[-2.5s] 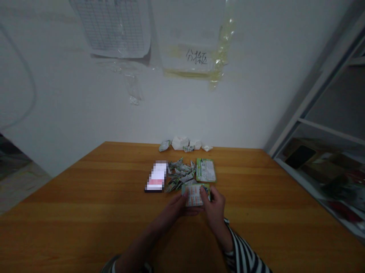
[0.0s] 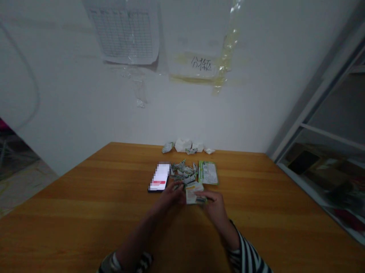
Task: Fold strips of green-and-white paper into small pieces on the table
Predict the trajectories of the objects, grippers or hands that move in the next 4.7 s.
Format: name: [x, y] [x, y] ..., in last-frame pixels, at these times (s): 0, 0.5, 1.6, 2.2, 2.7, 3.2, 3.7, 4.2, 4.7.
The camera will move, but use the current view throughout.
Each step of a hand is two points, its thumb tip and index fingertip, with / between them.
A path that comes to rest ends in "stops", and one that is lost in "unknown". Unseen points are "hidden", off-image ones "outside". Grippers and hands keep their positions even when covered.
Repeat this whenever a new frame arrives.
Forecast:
green-and-white printed paper sheet: [194, 193] [193, 188] [195, 190] [196, 191] [194, 194] [196, 195] [195, 195] [196, 205] [198, 198]
left hand: [186, 189]/[187, 186] [188, 194]/[191, 193] [191, 192]/[193, 186] [188, 191]/[191, 187] [189, 191]/[190, 193] [188, 192]/[191, 197] [188, 192]/[190, 195] [195, 198]/[194, 198] [192, 198]/[191, 198]
right hand: [196, 201]/[195, 197] [201, 196]/[195, 194] [200, 193]/[201, 201] [202, 193]/[201, 200] [197, 193]/[197, 203] [199, 196]/[194, 199] [199, 196]/[196, 197] [198, 198]/[195, 203] [203, 195]/[198, 199]

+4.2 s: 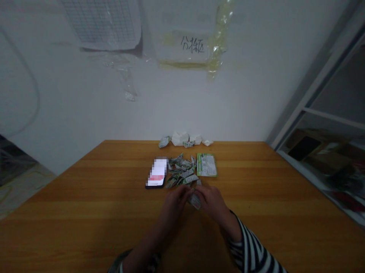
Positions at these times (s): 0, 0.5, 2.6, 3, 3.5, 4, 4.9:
green-and-white printed paper sheet: [194, 199] [196, 192] [193, 192] [192, 196] [189, 200] [185, 193] [193, 191]
left hand: [193, 193]/[192, 193] [189, 192]/[188, 192] [195, 192]/[195, 200] [192, 191]/[191, 200] [188, 186]/[187, 197] [184, 185]/[183, 193] [190, 191]/[193, 187]
right hand: [196, 192]/[193, 197] [201, 188]/[196, 192] [195, 184]/[196, 195] [194, 189]/[196, 199] [191, 192]/[194, 203] [193, 188]/[183, 193] [196, 190]/[193, 191]

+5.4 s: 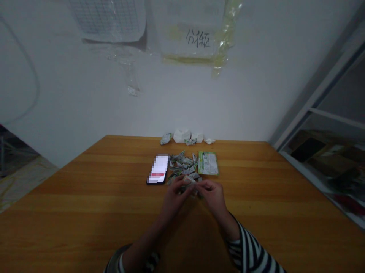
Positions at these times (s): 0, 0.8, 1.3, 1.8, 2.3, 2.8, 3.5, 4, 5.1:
green-and-white printed paper sheet: [191, 184] [190, 190] [190, 190] [191, 193] [194, 196] [193, 192] [191, 203] [190, 192] [196, 182]
left hand: [193, 187]/[193, 186] [187, 183]/[185, 187] [187, 184]/[186, 187] [189, 184]/[190, 182] [191, 188]/[192, 191] [188, 187]/[190, 189] [192, 191]/[189, 197] [187, 182]/[185, 190] [194, 188]/[197, 182]
right hand: [196, 186]/[195, 188] [194, 186]/[191, 184] [193, 186]/[192, 187] [194, 187]/[193, 190] [195, 187]/[194, 189] [193, 190]/[191, 193] [190, 196]/[194, 203] [187, 201]/[187, 195] [197, 184]/[198, 188]

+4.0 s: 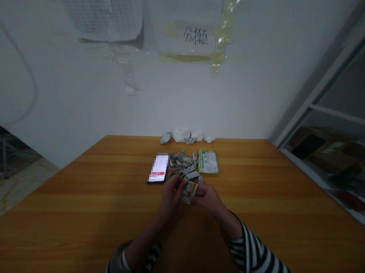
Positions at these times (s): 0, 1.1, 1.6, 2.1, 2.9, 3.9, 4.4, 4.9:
green-and-white printed paper sheet: [190, 191] [196, 181] [197, 181] [197, 182] [198, 183] [196, 181] [191, 184] [187, 198]
left hand: [187, 181]/[185, 188] [193, 187]/[197, 180] [195, 186]/[198, 181] [195, 189]/[198, 180] [193, 185]/[195, 182] [189, 182]/[192, 178] [189, 183]/[188, 183] [189, 185]/[187, 178]
right hand: [187, 200]/[187, 194] [197, 183]/[198, 187] [196, 183]/[196, 185] [198, 182]/[196, 185] [195, 184]/[191, 183] [195, 186]/[194, 175] [191, 189]/[187, 180] [190, 202]/[187, 199]

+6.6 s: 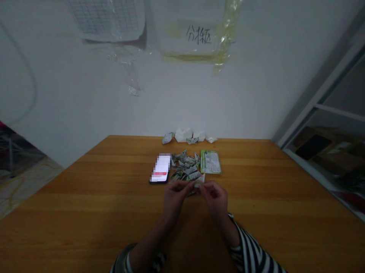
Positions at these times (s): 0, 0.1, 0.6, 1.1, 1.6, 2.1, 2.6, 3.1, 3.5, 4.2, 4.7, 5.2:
left hand: [195, 185]/[193, 187] [195, 184]/[191, 187] [194, 185]/[190, 186] [195, 185]/[194, 192] [191, 181]/[196, 183] [196, 191]/[196, 194] [198, 190]/[198, 194] [193, 181]/[192, 182] [197, 184]/[201, 184] [197, 185]/[200, 187] [198, 190]/[203, 187] [190, 181]/[193, 181]
right hand: [200, 187]/[201, 190] [199, 186]/[204, 187] [196, 188]/[196, 185] [199, 185]/[199, 186] [201, 187]/[199, 188] [199, 188]/[195, 187] [198, 187]/[197, 192] [200, 184]/[194, 180] [198, 185]/[193, 185] [197, 188]/[193, 182] [200, 185]/[196, 177] [194, 199]/[193, 179]

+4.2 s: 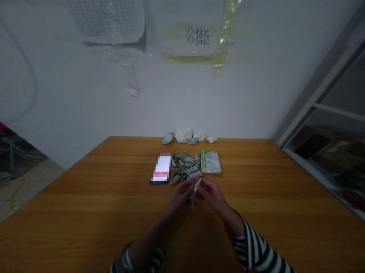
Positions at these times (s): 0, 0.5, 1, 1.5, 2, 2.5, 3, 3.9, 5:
green-and-white printed paper sheet: [196, 189] [199, 191] [198, 186] [199, 186] [198, 185] [199, 184] [199, 182] [196, 182] [195, 185]
left hand: [198, 184]/[201, 186] [199, 189]/[203, 186] [191, 180]/[194, 181] [197, 193]/[197, 175] [196, 191]/[199, 176] [195, 188]/[198, 176] [197, 191]/[198, 176] [196, 190]/[195, 179] [194, 194]/[198, 181]
right hand: [198, 187]/[193, 181] [201, 184]/[196, 176] [194, 198]/[193, 178] [198, 195]/[196, 177] [199, 196]/[197, 175] [199, 194]/[197, 175] [202, 188]/[198, 176] [202, 188]/[200, 185] [201, 191]/[200, 188]

